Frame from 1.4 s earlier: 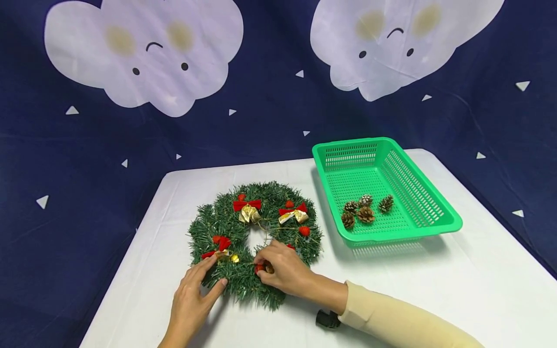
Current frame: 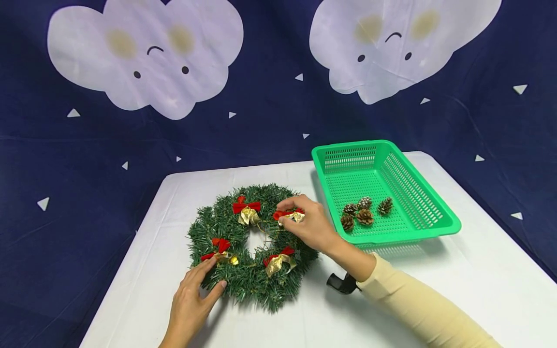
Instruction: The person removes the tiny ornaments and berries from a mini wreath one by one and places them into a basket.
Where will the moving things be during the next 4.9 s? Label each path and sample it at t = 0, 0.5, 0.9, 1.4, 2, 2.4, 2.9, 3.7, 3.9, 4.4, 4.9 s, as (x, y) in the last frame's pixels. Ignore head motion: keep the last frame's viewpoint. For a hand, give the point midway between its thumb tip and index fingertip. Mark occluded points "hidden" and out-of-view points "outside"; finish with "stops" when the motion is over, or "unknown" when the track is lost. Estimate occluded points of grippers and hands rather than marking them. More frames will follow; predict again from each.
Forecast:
small red berry: (278, 216) (312, 190) (333, 185) (351, 187) (364, 193) (369, 198) (373, 215) stops
right hand: (280, 214) (314, 189) (335, 183) (355, 185) (367, 190) (372, 194) (375, 198) (353, 191) (345, 190) (327, 193) (310, 201)

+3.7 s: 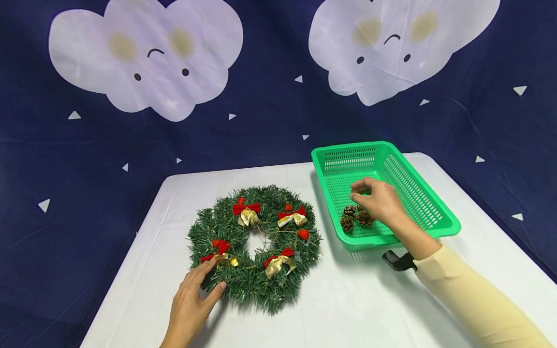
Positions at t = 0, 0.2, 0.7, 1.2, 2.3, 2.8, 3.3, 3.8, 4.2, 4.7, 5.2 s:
small red berry: (303, 235) (303, 235) (303, 235) (303, 235) (303, 235) (303, 234) (304, 234) (303, 233) (297, 231) (298, 217) (313, 202)
right hand: (353, 192) (344, 192) (327, 194) (310, 202) (298, 229) (300, 232) (302, 233) (301, 233) (296, 231) (296, 218) (313, 202)

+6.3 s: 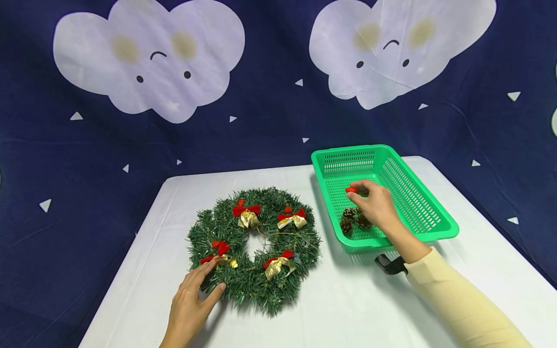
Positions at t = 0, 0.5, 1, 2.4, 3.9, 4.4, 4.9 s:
small red berry: (351, 190) (361, 192) (370, 197) hidden (372, 207) stops
right hand: (350, 190) (360, 191) (369, 197) (361, 198) (293, 193) (289, 189) (288, 193)

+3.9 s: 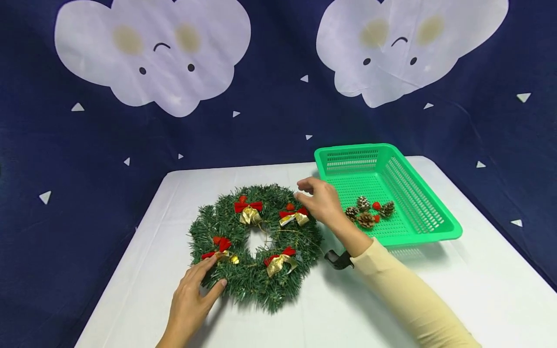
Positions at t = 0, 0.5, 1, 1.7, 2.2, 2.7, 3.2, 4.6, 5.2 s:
small red berry: (291, 207) (291, 207) (291, 207) (289, 206) (290, 207) (289, 207) (290, 208) (284, 193) (296, 180)
right hand: (296, 190) (292, 187) (291, 191) (292, 197) (289, 203) (289, 206) (288, 207) (283, 192) (294, 180)

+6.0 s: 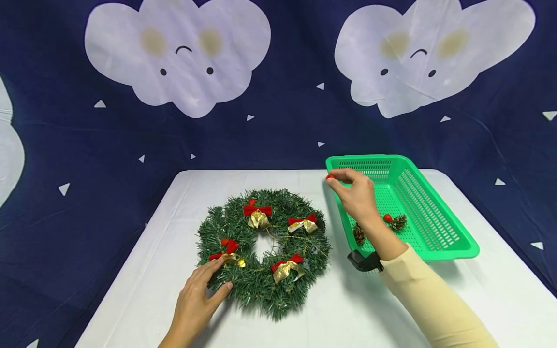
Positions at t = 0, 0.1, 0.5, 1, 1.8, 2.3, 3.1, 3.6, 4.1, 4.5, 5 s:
small red berry: (330, 177) (333, 175) (342, 174) (363, 171) (372, 173) (377, 174) (373, 194) (374, 198) (346, 206) stops
right hand: (329, 176) (332, 176) (342, 172) (361, 170) (372, 170) (377, 172) (372, 194) (374, 197) (369, 193) (351, 184) (314, 178)

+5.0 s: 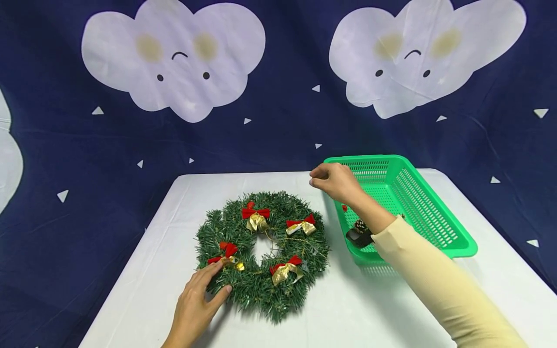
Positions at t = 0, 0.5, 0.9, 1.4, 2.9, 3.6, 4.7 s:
right hand: (311, 179) (282, 180) (266, 180) (257, 185) (247, 202) (251, 207) (251, 207)

